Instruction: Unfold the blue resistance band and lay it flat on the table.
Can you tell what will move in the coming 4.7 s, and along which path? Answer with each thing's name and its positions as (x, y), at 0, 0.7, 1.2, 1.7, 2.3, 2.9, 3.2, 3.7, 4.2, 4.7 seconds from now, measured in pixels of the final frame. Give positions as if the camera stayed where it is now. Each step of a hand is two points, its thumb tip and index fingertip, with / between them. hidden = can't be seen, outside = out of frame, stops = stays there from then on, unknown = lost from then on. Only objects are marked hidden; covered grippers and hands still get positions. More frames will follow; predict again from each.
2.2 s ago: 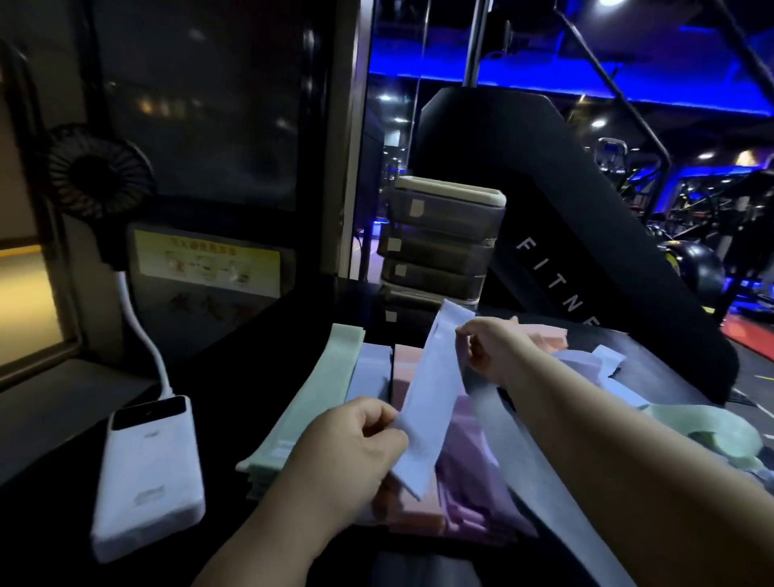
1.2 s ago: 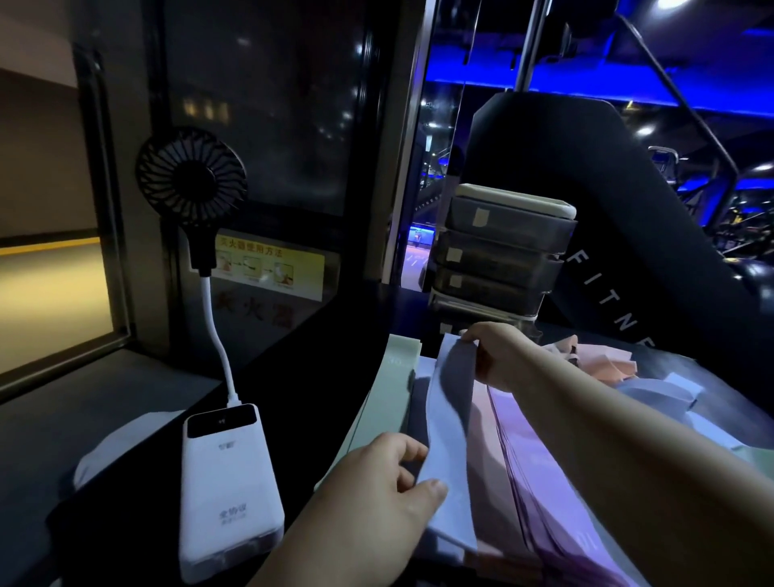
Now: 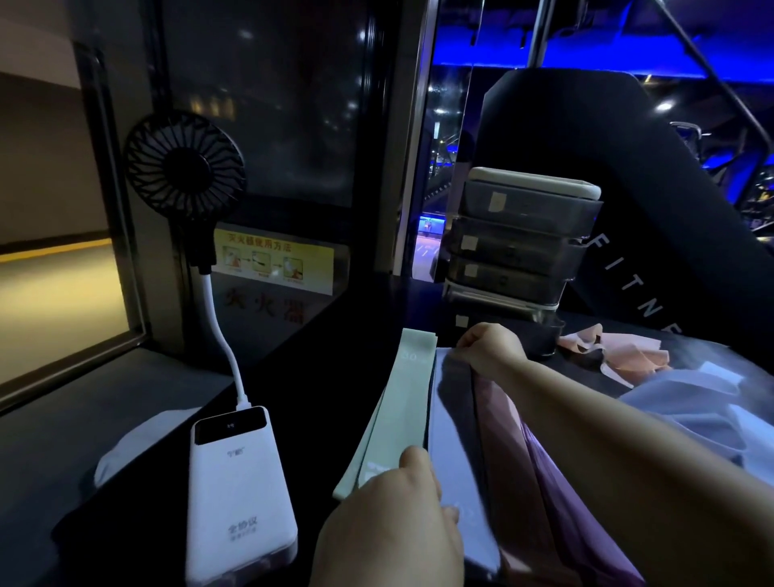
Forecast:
blue resistance band: (683, 402) (683, 402) (683, 402) (672, 417) (694, 405) outside (757, 431) (768, 429) outside (738, 438)

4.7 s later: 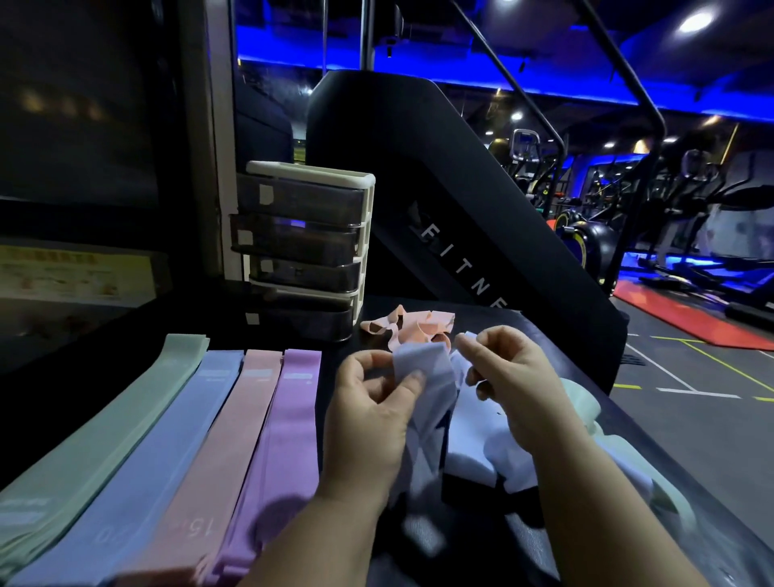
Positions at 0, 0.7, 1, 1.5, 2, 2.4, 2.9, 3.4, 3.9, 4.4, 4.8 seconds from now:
blue resistance band: (426, 387) (415, 380) (433, 392) (444, 419) (445, 401) (444, 420) (430, 419) (480, 420) (501, 434) (454, 432) (368, 432)
left hand: (417, 369)/(396, 358) (422, 371)/(392, 365) (405, 358)/(378, 357) (427, 373)/(427, 376) (454, 396)/(417, 357) (436, 369)/(452, 376) (421, 366)/(423, 360) (489, 431)/(481, 430) (529, 483)/(520, 458) (436, 492)/(431, 505) (295, 520)/(299, 529)
right hand: (455, 337)/(472, 355) (425, 355)/(428, 380) (447, 339)/(446, 366) (447, 353)/(449, 374) (467, 333)/(465, 338) (460, 320)/(464, 319) (433, 348)/(425, 352) (529, 321)/(515, 327) (544, 345)/(545, 354) (512, 346)/(516, 365) (435, 337)/(437, 349)

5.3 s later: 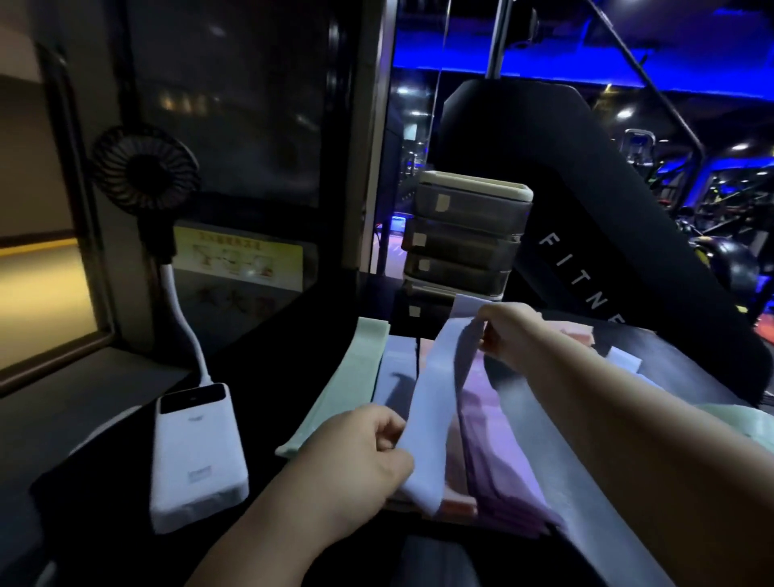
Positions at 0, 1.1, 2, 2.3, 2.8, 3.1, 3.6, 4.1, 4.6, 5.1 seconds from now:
blue resistance band: (438, 399) (394, 409) (393, 413) stops
blue resistance band: hidden (615, 389) (615, 389) (615, 389) (623, 393) (660, 408) (656, 415) (673, 404) (712, 393) (743, 378)
left hand: (413, 453)/(412, 451) (369, 429)/(353, 426) (377, 450)/(368, 440) (426, 434)/(407, 436) (630, 443)/(606, 446) (676, 457)/(625, 419) (657, 427)/(650, 418) (644, 392)/(657, 387) (661, 375)/(646, 371) (696, 367)/(693, 352)
right hand: (476, 328)/(475, 318) (412, 352)/(420, 350) (405, 349)/(423, 344) (450, 350)/(466, 358) (623, 395)/(629, 400) (688, 397)/(687, 401) (680, 397)/(678, 395) (671, 413)/(685, 420) (707, 383)/(705, 376) outside/(738, 348)

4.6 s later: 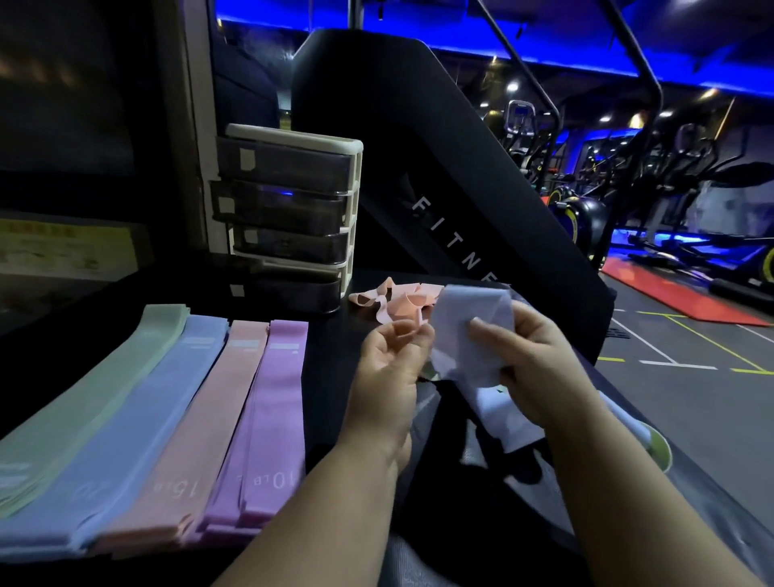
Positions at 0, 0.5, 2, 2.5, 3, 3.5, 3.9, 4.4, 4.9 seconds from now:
blue resistance band: (469, 339) (480, 319) (433, 353) (446, 368) (446, 374) (415, 375) (414, 378) (399, 360) (408, 390)
light green resistance band: (495, 384) (495, 384) (495, 384) (495, 384) (495, 384) (459, 404) (454, 407) (472, 386) (488, 370)
left hand: (432, 327)/(424, 325) (428, 314)/(429, 298) (403, 340)/(389, 312) (399, 354)/(415, 349) (453, 361)/(432, 316) (384, 314)/(391, 330) (374, 309)/(381, 332) (344, 307)/(352, 326) (368, 306)/(369, 321)
right hand: (463, 330)/(463, 322) (520, 291)/(494, 289) (467, 368)/(461, 338) (512, 309)/(512, 313) (462, 327)/(459, 324) (432, 380)/(439, 375) (442, 403)/(456, 396) (495, 358)/(502, 355) (534, 331)/(527, 331)

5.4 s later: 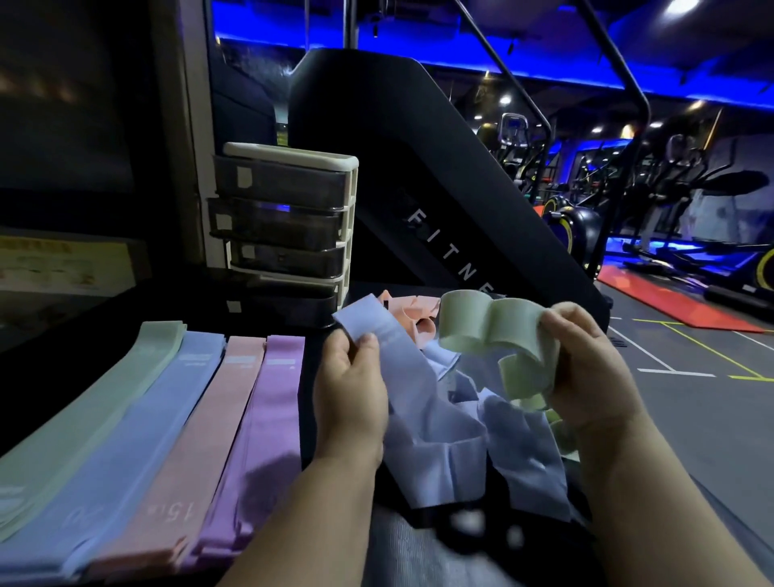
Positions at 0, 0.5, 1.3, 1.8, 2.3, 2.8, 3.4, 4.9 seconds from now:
blue resistance band: (417, 405) (435, 404) (489, 381) (522, 384) (541, 370) (542, 354) (545, 360) (320, 395)
light green resistance band: (505, 336) (435, 404) stops
left hand: (369, 329)/(378, 326) (422, 336)/(421, 322) (512, 430)/(486, 398) (472, 467)/(475, 427) (440, 413)/(439, 412) (440, 360)/(429, 358) (462, 389)/(451, 365) (187, 475)/(172, 474)
right hand: (543, 313)/(550, 330) (473, 327)/(466, 327) (541, 302)/(529, 311) (594, 307)/(583, 307) (627, 311)/(619, 310) (634, 320)/(626, 308) (639, 325)/(635, 324) (389, 314)/(391, 313)

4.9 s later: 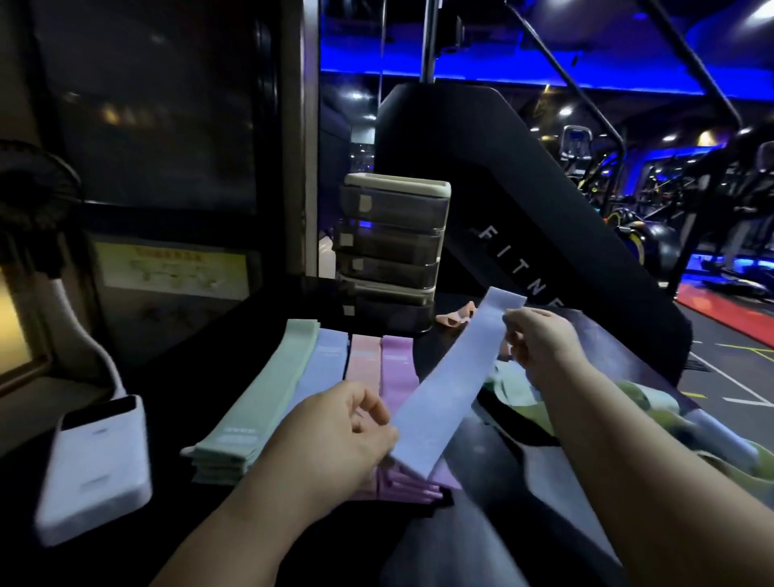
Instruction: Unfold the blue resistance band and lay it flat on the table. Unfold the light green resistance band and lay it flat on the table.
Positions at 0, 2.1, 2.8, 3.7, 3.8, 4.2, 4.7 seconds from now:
blue resistance band: (457, 381) hidden (308, 410) stops
light green resistance band: (518, 390) (518, 390) (518, 390) (556, 402) (555, 401) (547, 394) (537, 388)

